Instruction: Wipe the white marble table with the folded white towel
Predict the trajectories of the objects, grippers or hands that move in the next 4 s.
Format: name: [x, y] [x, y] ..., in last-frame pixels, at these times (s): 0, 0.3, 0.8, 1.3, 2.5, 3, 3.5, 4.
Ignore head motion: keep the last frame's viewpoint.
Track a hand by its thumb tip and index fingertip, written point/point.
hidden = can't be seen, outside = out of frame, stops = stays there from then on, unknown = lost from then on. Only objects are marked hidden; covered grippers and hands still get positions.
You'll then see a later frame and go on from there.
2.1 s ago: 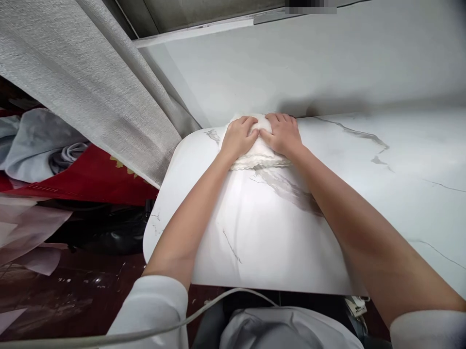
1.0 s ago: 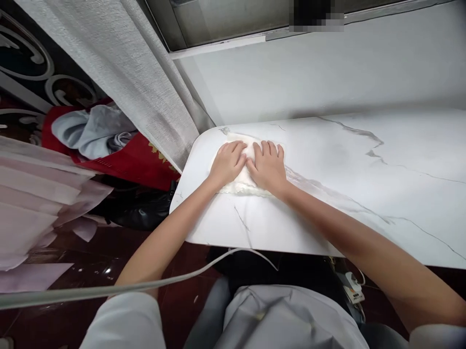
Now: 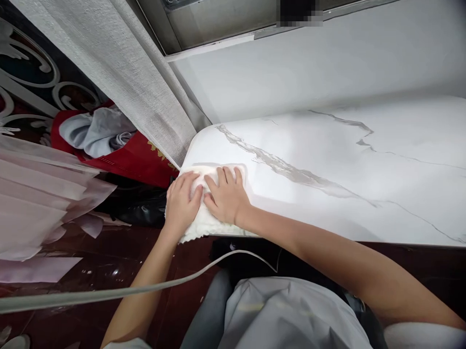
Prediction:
folded white towel: [208, 201] [209, 179] [218, 153] [223, 140] [210, 158] [206, 182] [200, 206] [203, 197]
left hand: [200, 186]/[202, 176] [203, 164]/[205, 156] [212, 138]/[212, 133] [218, 125]/[217, 121] [203, 143]/[204, 137] [198, 167]/[198, 157] [189, 191]/[192, 177] [194, 180]/[197, 168]
right hand: [206, 194]/[206, 177] [209, 169]/[209, 157] [220, 143]/[221, 136] [226, 129]/[226, 125] [210, 150]/[215, 140] [204, 178]/[209, 162] [197, 208]/[200, 184] [200, 197]/[201, 177]

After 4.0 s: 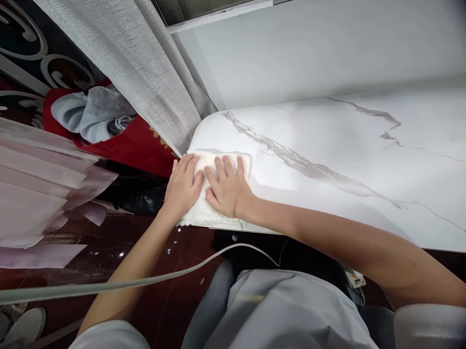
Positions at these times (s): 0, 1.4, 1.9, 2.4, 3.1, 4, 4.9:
folded white towel: [209, 189] [230, 124] [239, 128] [250, 168] [268, 209] [267, 132] [285, 119]
left hand: [200, 171]/[202, 158] [227, 106]/[228, 103] [235, 110]/[237, 105] [242, 154]/[239, 141] [257, 190]/[254, 171] [261, 114]/[262, 109] [280, 102]/[280, 97]
right hand: [206, 190]/[206, 167] [235, 110]/[234, 106] [243, 118]/[244, 111] [252, 166]/[250, 149] [266, 205]/[258, 181] [271, 117]/[267, 110] [295, 103]/[291, 96]

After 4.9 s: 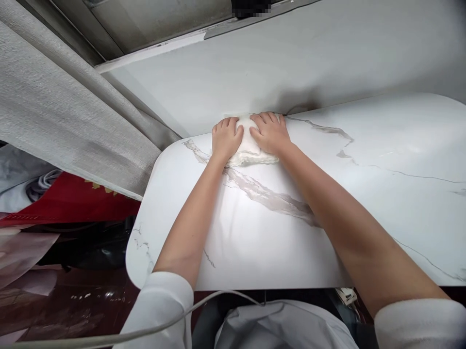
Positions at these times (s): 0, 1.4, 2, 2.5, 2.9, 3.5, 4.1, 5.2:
folded white towel: [249, 142] [311, 267] [313, 205] [298, 150] [295, 137] [302, 132] [326, 154] [415, 257]
left hand: [239, 127]/[240, 121] [309, 254]/[304, 218] [312, 190]/[311, 169] [294, 136]/[298, 127] [293, 121]/[299, 114] [302, 115]/[302, 108] [332, 143]/[324, 128] [448, 266]/[428, 218]
right hand: [253, 127]/[251, 118] [318, 257]/[305, 216] [319, 190]/[308, 168] [300, 137]/[294, 126] [297, 116]/[293, 112] [307, 108]/[300, 105] [338, 136]/[325, 125] [441, 236]/[412, 204]

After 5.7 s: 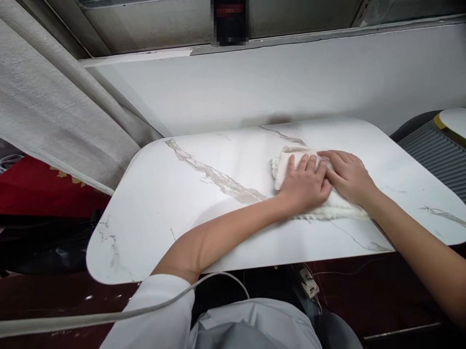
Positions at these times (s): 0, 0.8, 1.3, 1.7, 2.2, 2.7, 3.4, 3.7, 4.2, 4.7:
folded white towel: [322, 184] [298, 137] [314, 142] [334, 172] [370, 229] [393, 225] [338, 154] [334, 140] [336, 134] [342, 133]
left hand: [326, 179]/[323, 162] [298, 125]/[301, 119] [318, 132]/[314, 124] [340, 163]/[333, 148] [390, 234]/[376, 201] [417, 227]/[404, 197] [343, 147]/[341, 136] [338, 133]/[338, 126] [339, 124]/[341, 120] [346, 123]/[350, 120]
right hand: [326, 168]/[316, 157] [300, 119]/[296, 117] [319, 127]/[312, 120] [339, 155]/[330, 144] [381, 211]/[362, 185] [405, 206]/[386, 181] [341, 139]/[333, 130] [336, 126]/[330, 118] [338, 118]/[335, 111] [346, 118]/[343, 111]

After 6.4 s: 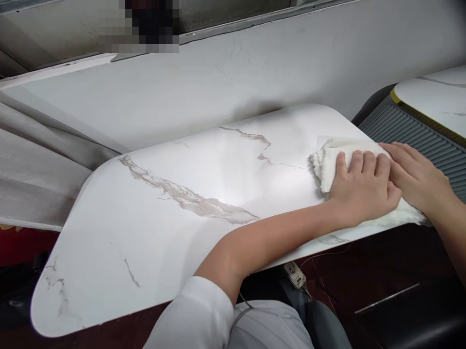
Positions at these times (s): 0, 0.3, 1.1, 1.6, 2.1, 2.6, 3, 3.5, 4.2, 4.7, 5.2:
folded white towel: [370, 187] [341, 154] [309, 120] [303, 123] [316, 158] [341, 223] [308, 223] [277, 159] [257, 136] [251, 139] [255, 162]
left hand: [389, 178]/[383, 157] [351, 145]/[340, 129] [309, 114]/[305, 108] [298, 116]/[296, 108] [315, 154]/[308, 137] [352, 232]/[343, 197] [304, 228]/[299, 196] [272, 153]/[270, 143] [251, 124]/[253, 120] [245, 128]/[247, 124] [251, 157]/[247, 147]
right hand: [380, 162]/[365, 144] [345, 129]/[338, 124] [309, 103]/[309, 97] [299, 105]/[302, 98] [316, 141]/[318, 129] [348, 208]/[346, 173] [304, 204]/[309, 181] [274, 143]/[277, 132] [257, 118]/[260, 110] [249, 121]/[253, 114] [253, 148]/[256, 134]

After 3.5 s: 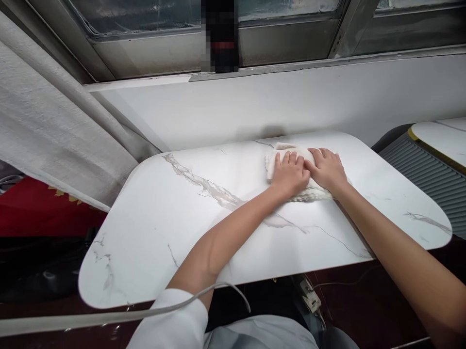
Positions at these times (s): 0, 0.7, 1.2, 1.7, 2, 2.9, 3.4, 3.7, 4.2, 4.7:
folded white towel: [306, 174] [286, 152] [281, 154] [286, 175] [296, 207] [262, 232] [256, 176] [251, 161] [247, 155] [243, 161]
left hand: [304, 168]/[301, 160] [284, 141]/[284, 138] [279, 144]/[279, 141] [285, 169]/[280, 160] [298, 205]/[291, 188] [262, 227]/[259, 206] [254, 169]/[253, 160] [250, 154]/[250, 149] [243, 146]/[245, 142] [236, 155]/[238, 150]
right hand: [305, 160]/[306, 151] [288, 137]/[289, 131] [282, 139]/[284, 133] [286, 161]/[288, 150] [299, 191]/[301, 176] [262, 212]/[260, 193] [257, 162]/[256, 152] [253, 149]/[252, 142] [247, 142]/[248, 136] [243, 150]/[244, 141]

